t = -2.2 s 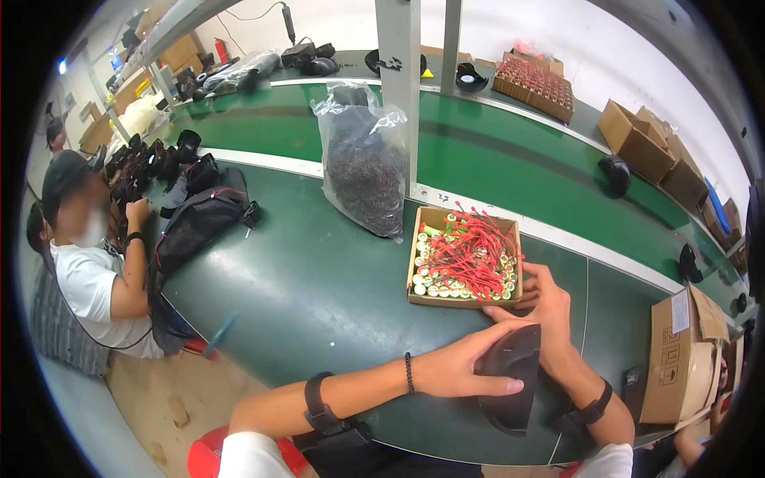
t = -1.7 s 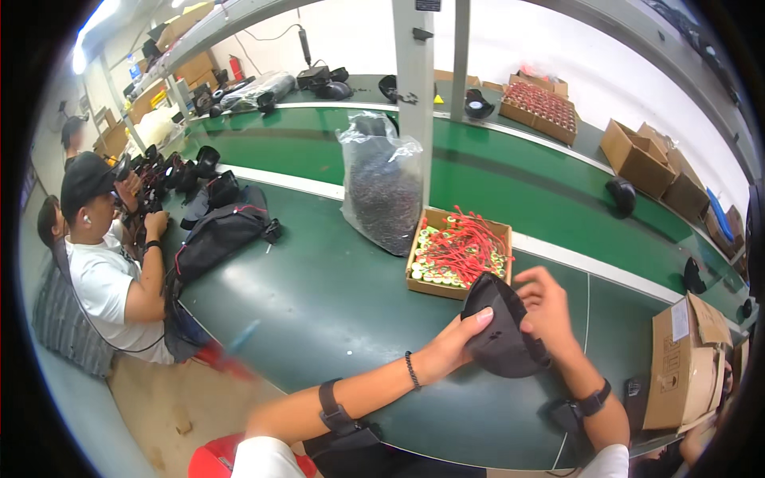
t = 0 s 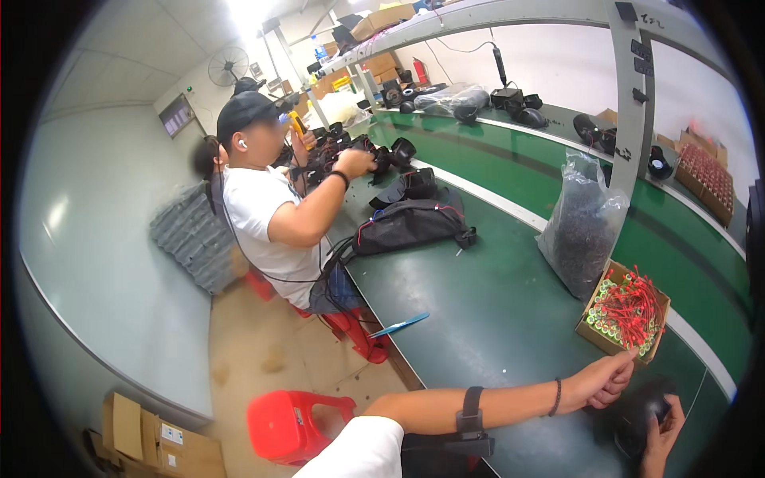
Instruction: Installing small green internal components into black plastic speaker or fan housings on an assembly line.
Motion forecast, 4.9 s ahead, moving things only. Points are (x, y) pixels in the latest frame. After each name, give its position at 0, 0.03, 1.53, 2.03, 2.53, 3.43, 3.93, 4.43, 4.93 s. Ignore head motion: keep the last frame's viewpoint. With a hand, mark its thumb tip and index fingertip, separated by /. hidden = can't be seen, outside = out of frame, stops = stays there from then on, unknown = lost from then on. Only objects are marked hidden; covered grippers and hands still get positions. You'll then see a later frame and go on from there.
black plastic cover shell: (639, 416) (652, 420) (695, 406) (703, 381) stops
black housing half with speaker: hidden hidden (478, 154) (498, 236) (578, 424) (594, 432) stops
green battery with red lead: hidden hidden hidden hidden hidden (635, 281) (632, 285) (641, 297) (694, 288)
green battery with red lead: hidden hidden hidden hidden hidden (600, 311) (578, 359) (562, 369) (561, 357)
left hand: (634, 347)/(614, 381) (633, 345)/(614, 379) (474, 169)/(465, 158) (480, 281)/(451, 254) (542, 450)/(541, 413) (600, 356)/(588, 281) (628, 281)/(640, 291) (637, 308)/(646, 288) (615, 299)/(614, 312)

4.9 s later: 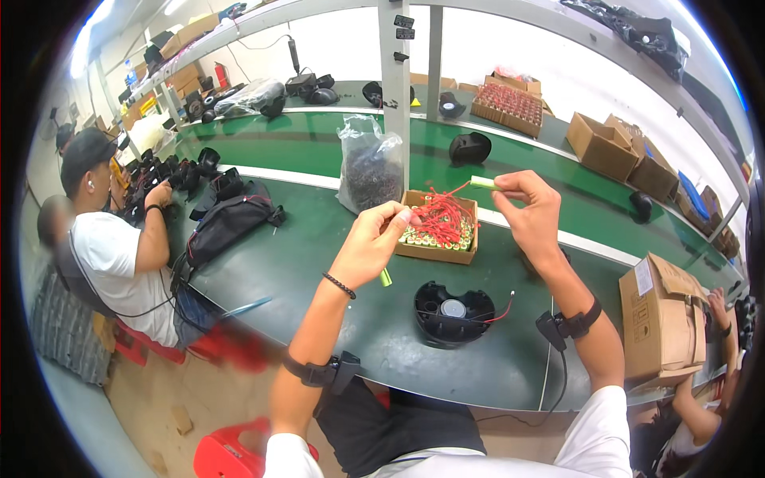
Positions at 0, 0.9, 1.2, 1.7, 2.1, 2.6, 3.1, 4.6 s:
black housing half with speaker: (454, 313) (454, 313) (454, 313) (454, 313) (454, 313) (454, 313) (448, 320) (441, 324)
green battery with red lead: (484, 183) (472, 204) (464, 200) (453, 209) (518, 192) (515, 252) (466, 307) (432, 334)
green battery with red lead: (385, 276) (405, 273) (408, 272) (408, 247) (408, 228) hidden hidden hidden
left hand: (408, 215)/(413, 225) (422, 223)/(425, 224) (417, 229)/(421, 228) (424, 226)/(427, 223) (409, 171)/(411, 173) (392, 192)/(390, 183) (451, 342)/(423, 278) (427, 353)/(418, 291)
right hand: (495, 192)/(495, 182) (482, 217)/(486, 210) (472, 215)/(477, 210) (463, 222)/(464, 214) (513, 206)/(515, 191) (519, 252)/(516, 229) (474, 310)/(474, 289) (452, 352)/(438, 299)

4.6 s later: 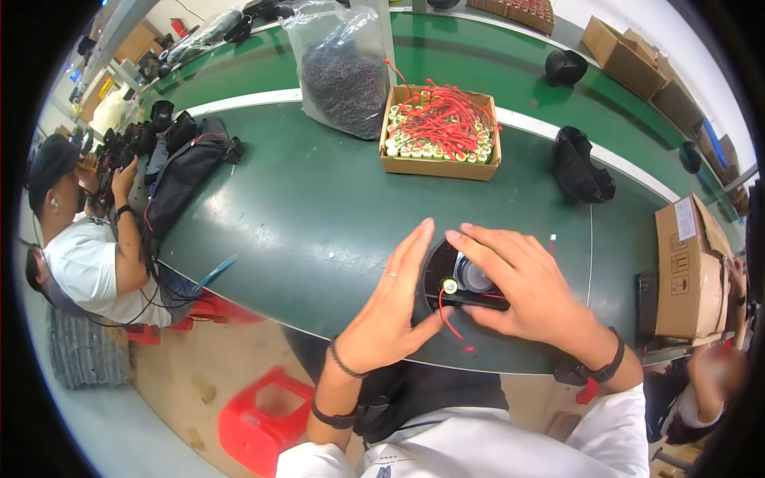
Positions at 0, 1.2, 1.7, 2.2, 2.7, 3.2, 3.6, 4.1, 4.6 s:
black housing half with speaker: (464, 277) (456, 270) (464, 264) (474, 258) (480, 261) (481, 260) (486, 260) (489, 261) (459, 250)
green battery with red lead: (449, 287) (441, 278) (444, 269) (449, 260) (452, 265) (447, 274) (454, 283) (457, 283) (411, 247)
left hand: (443, 310)/(427, 226) (437, 313)/(438, 301) (440, 298)/(439, 286) (442, 302)/(415, 263) (460, 286)/(440, 217) (453, 285)/(425, 218) (463, 292)/(435, 224) (465, 291)/(435, 227) (427, 261)/(391, 223)
right hand: (477, 307)/(457, 239) (472, 304)/(460, 234) (468, 296)/(467, 220) (464, 282)/(470, 216) (483, 293)/(475, 225) (515, 291)/(521, 279) (510, 300)/(525, 290) (499, 296)/(503, 304) (462, 310)/(474, 308)

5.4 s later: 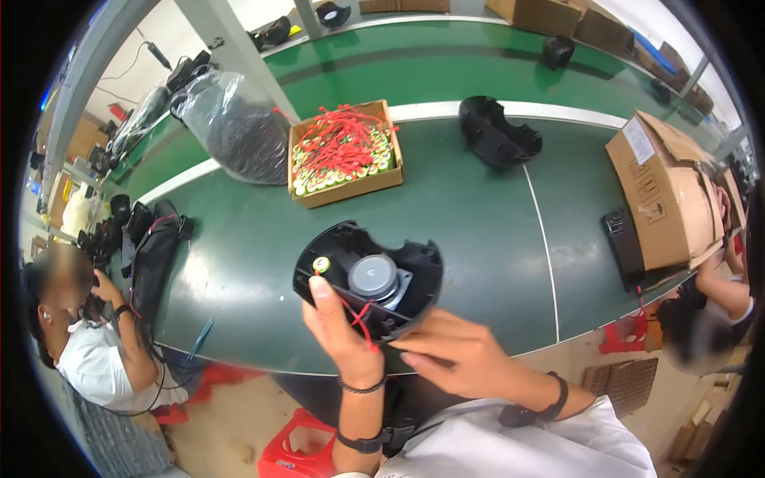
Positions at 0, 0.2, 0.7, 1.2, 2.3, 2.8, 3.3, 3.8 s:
black plastic cover shell: (498, 134) (498, 134) (489, 202) (457, 270) (449, 245) (461, 262) (430, 152) (475, 54)
black housing half with speaker: (369, 281) (366, 286) (394, 275) (409, 247) (415, 260) (421, 253) (445, 156) (486, 56)
green battery with red lead: (320, 265) (332, 248) (399, 234) hidden hidden hidden hidden hidden
left hand: (303, 280)/(340, 254) (328, 256)/(337, 241) (396, 242)/(387, 230) (416, 250)/(414, 214) (408, 251)/(424, 226) (391, 229)/(416, 220) (381, 222)/(382, 187) (400, 191)/(420, 191)
right hand: (420, 351)/(406, 331) (505, 215)/(543, 168) (504, 175)/(503, 149) (442, 232)/(435, 214) (471, 252)/(449, 231) (467, 238)/(464, 204) (464, 216)/(504, 113) (481, 77)/(515, 49)

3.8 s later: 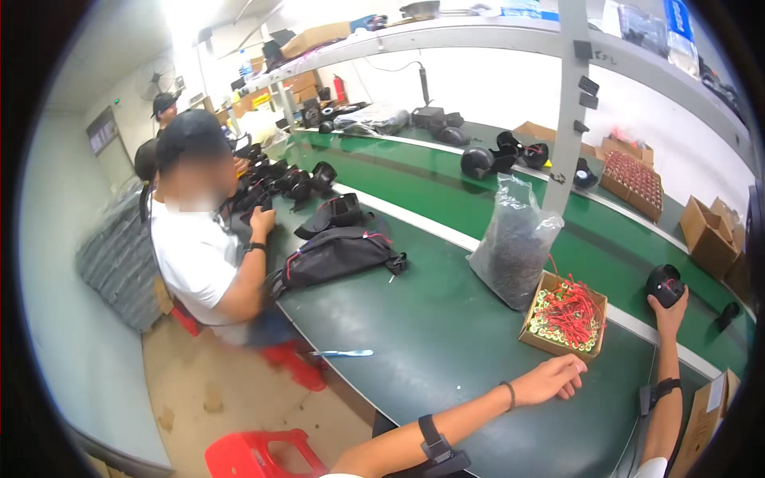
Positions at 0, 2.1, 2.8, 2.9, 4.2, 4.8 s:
black plastic cover shell: (661, 281) (698, 305) stops
black housing half with speaker: (668, 289) (702, 308) stops
left hand: (574, 364)/(581, 370) (569, 389)/(575, 382) (570, 390)/(579, 380) (569, 390)/(579, 381) (562, 389)/(582, 371) (561, 397)/(574, 385)
right hand: (652, 297)/(683, 282) (609, 352)/(622, 332) (613, 349)/(622, 332) (613, 350)/(622, 331) (604, 348)/(615, 330) (631, 294)/(646, 270)

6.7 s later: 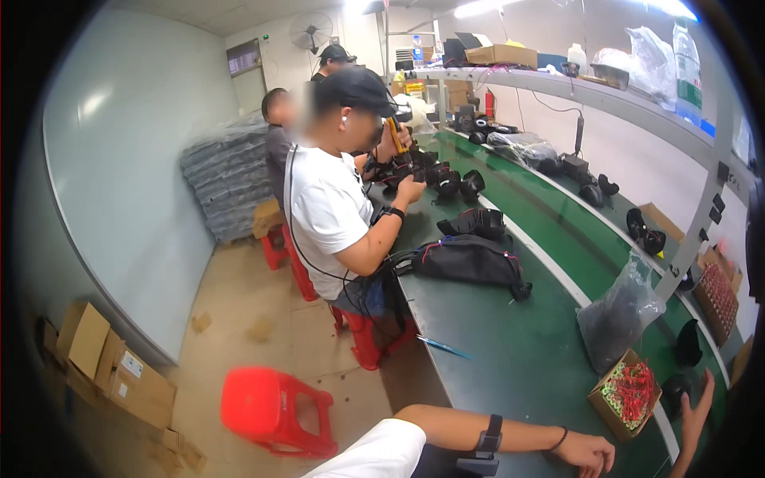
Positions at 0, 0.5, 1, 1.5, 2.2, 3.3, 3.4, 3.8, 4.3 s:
black plastic cover shell: (677, 394) (691, 416) stops
left hand: (599, 470)/(607, 472) (603, 467)/(614, 468) (601, 466)/(605, 470) (587, 470)/(592, 470) outside (593, 477)/(599, 477) (581, 466)/(581, 465) (618, 272)/(620, 268) (608, 326)/(619, 292)
right hand: (681, 405)/(704, 374) (647, 458)/(656, 447) (638, 460)/(649, 451) (634, 452)/(643, 444) (651, 461)/(670, 443) (654, 463)/(662, 450) (654, 460)/(660, 448) (642, 468)/(656, 452) (641, 466)/(654, 451)

